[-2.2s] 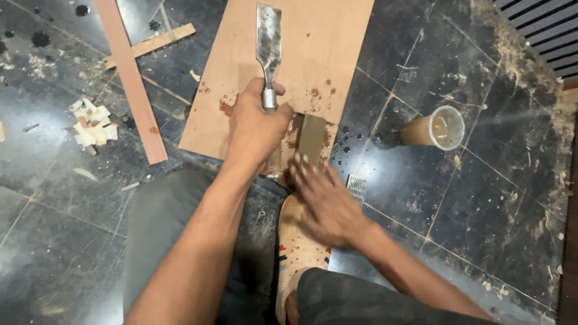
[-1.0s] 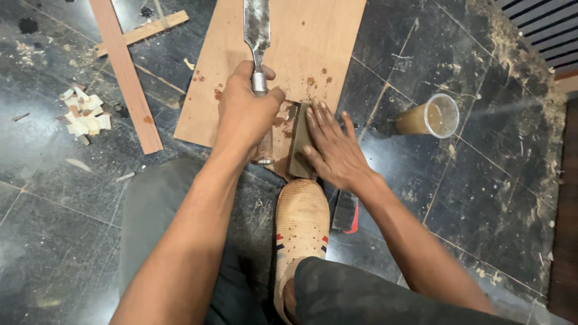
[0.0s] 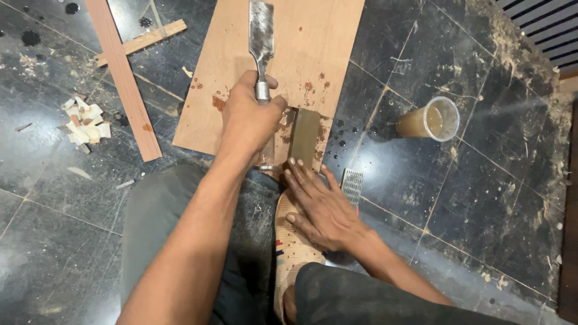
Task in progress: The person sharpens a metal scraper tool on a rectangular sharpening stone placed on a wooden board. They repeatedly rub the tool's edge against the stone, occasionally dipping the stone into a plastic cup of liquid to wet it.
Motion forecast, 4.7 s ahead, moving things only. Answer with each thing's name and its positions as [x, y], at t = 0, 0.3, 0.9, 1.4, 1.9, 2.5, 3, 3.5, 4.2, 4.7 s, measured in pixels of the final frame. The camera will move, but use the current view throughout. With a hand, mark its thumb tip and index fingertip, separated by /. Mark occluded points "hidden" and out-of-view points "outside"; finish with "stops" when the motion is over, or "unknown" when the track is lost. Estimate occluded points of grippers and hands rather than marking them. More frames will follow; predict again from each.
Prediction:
rectangular sharpening stone: [303, 144] [303, 144] [303, 144] [304, 138] [312, 139] [319, 142] [316, 144] [334, 127] [323, 132] [310, 137]
right hand: [285, 209]/[288, 164] [309, 161]/[315, 133] [323, 160]/[329, 156] [296, 142]/[322, 124] [313, 138]/[315, 112] [301, 150]/[315, 114] [317, 149]/[330, 121] [344, 134]/[337, 114] [333, 135]/[333, 116] [303, 156]/[314, 134]

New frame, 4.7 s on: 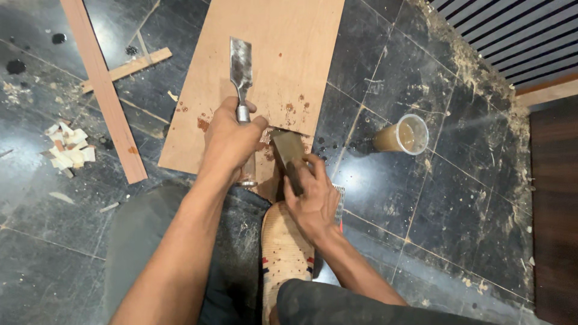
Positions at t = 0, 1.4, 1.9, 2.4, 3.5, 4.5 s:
wide metal chisel with wooden handle: [242, 107] [248, 115] [239, 119] [249, 127] [340, 174] [334, 198]
rectangular sharpening stone: [292, 162] [287, 167] [263, 177] stops
left hand: [260, 125]/[251, 117] [264, 129]/[252, 121] [264, 133]/[251, 125] [266, 134]/[254, 126] [323, 201]/[321, 156] [284, 222]/[289, 180]
right hand: [287, 180]/[296, 158] [295, 185]/[296, 162] [271, 189]/[276, 151] [279, 198]/[277, 159] [334, 159]/[334, 138] [316, 200]/[309, 166]

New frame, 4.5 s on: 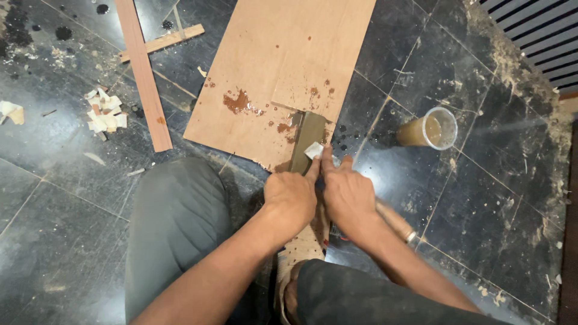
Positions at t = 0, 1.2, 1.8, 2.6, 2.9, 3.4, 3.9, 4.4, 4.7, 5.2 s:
wide metal chisel with wooden handle: [354, 186] [338, 200] [341, 171] [342, 159] [344, 186] [346, 167] [339, 150] [344, 176] [350, 155] [350, 152]
left hand: [302, 205]/[311, 164] [295, 194]/[302, 163] [294, 191]/[302, 157] [293, 173]/[308, 140] [298, 189]/[308, 153] [294, 183]/[307, 144] [287, 182]/[299, 142] [294, 180]/[300, 160] [304, 170]/[309, 142] [300, 166]/[310, 128]
right hand: [336, 187]/[332, 153] [316, 184]/[315, 150] [319, 175]/[318, 145] [317, 163]/[319, 135] [319, 180]/[319, 149] [321, 172]/[323, 143] [313, 155]/[313, 126] [317, 161]/[317, 130] [324, 155]/[327, 129] [325, 157]/[326, 127]

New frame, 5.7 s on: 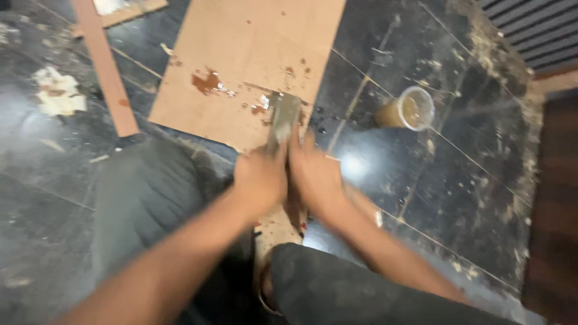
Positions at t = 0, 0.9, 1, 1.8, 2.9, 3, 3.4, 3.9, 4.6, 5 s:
wide metal chisel with wooden handle: [325, 172] [337, 196] [336, 202] [334, 200] [348, 165] [343, 166] [341, 163] [341, 180] [344, 138] [346, 131]
left hand: [278, 174]/[281, 138] [288, 185]/[295, 146] [288, 192]/[295, 153] [280, 194]/[292, 155] [274, 176]/[301, 137] [272, 176]/[298, 138] [280, 182]/[303, 144] [271, 183]/[293, 150] [277, 158]/[297, 123] [286, 164]/[299, 121]
right hand: [303, 158]/[302, 125] [312, 175]/[310, 140] [310, 180]/[309, 145] [312, 183]/[314, 145] [324, 173]/[316, 150] [329, 175]/[314, 152] [317, 173]/[306, 148] [323, 175]/[307, 151] [327, 160]/[312, 132] [326, 151]/[314, 128]

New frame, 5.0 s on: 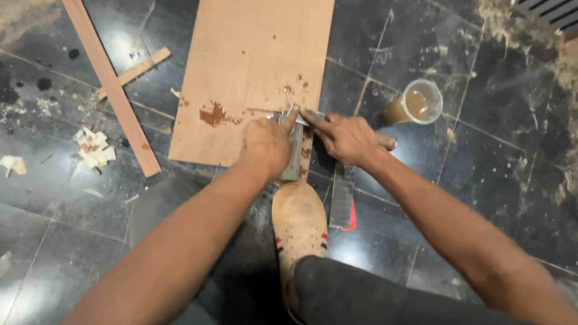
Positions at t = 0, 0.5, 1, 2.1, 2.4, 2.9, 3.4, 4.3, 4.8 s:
wide metal chisel with wooden handle: [336, 128] [329, 158] [332, 180] [331, 149] [328, 145] [341, 122] [338, 171] [331, 164] [339, 202]
left hand: [283, 169]/[289, 126] [279, 186]/[281, 143] [269, 190]/[284, 150] [274, 177]/[281, 138] [274, 174]/[281, 135] [283, 139]/[287, 94] [280, 200]/[285, 154] [284, 192]/[289, 157] [291, 207]/[292, 165]
right hand: [319, 151]/[304, 130] [312, 164]/[292, 144] [316, 177]/[294, 158] [314, 162]/[296, 140] [314, 161]/[293, 138] [325, 125]/[309, 104] [315, 168]/[306, 149] [301, 176]/[292, 142] [310, 183]/[299, 152]

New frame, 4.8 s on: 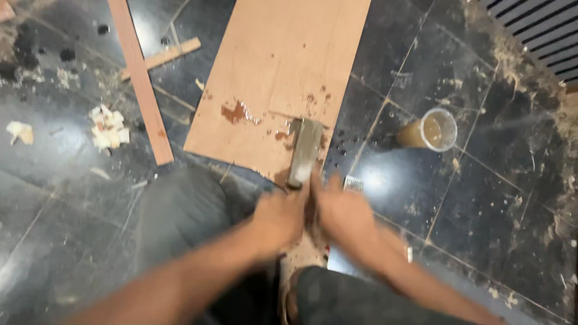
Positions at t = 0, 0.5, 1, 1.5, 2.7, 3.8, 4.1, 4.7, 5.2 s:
wide metal chisel with wooden handle: [349, 210] [358, 136] [346, 189] [339, 189] [337, 206] [342, 134] [346, 176] [339, 166] [337, 158]
left hand: [299, 210]/[305, 169] [300, 150]/[319, 116] [280, 197]/[300, 158] [272, 198]/[292, 163] [274, 211]/[292, 175] [289, 151]/[310, 111] [284, 183]/[307, 140] [287, 183]/[298, 145] [288, 192]/[292, 153]
right hand: [323, 189]/[315, 156] [337, 132]/[339, 132] [332, 187]/[318, 162] [327, 182]/[312, 158] [325, 199]/[309, 175] [330, 139]/[322, 118] [340, 164]/[337, 159] [316, 164]/[312, 140] [307, 173]/[300, 148]

